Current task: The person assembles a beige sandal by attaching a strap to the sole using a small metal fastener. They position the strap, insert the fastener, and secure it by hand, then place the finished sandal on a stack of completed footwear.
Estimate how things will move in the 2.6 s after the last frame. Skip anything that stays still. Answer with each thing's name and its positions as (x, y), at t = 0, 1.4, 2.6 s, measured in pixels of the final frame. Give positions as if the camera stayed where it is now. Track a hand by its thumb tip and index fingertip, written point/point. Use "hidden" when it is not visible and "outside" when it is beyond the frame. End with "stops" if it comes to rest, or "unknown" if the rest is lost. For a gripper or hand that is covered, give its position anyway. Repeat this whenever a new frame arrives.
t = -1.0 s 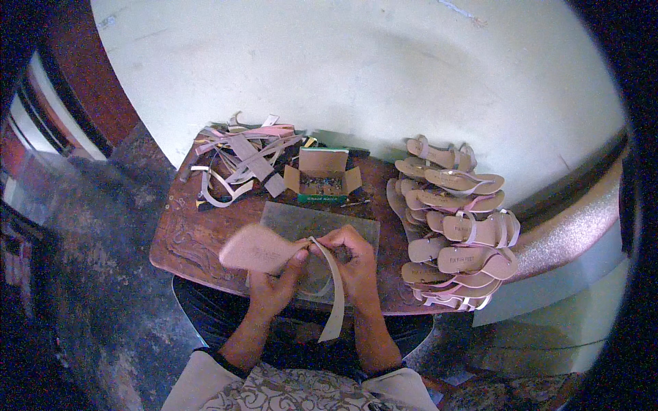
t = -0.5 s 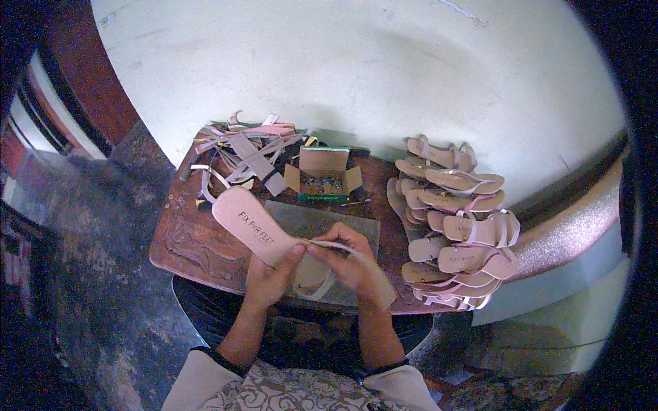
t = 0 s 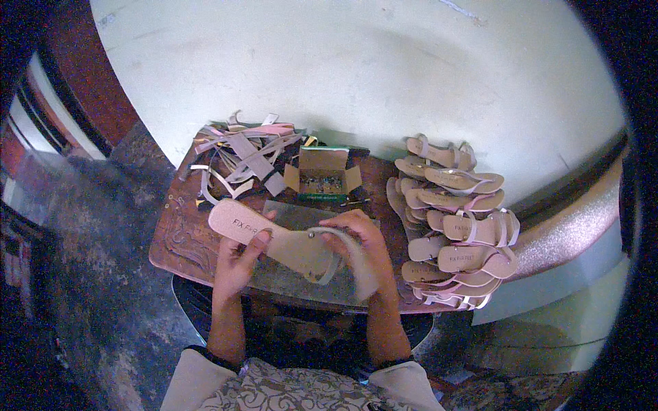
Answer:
beige sandal sole: (278, 242) (286, 220) (291, 241)
beige sandal strap: (353, 250) (311, 210) (298, 245)
left hand: (265, 235)/(266, 218) (269, 255)/(259, 234) (291, 260)/(288, 249)
right hand: (328, 238)/(329, 224) (333, 244)/(332, 238) (332, 256)/(337, 231)

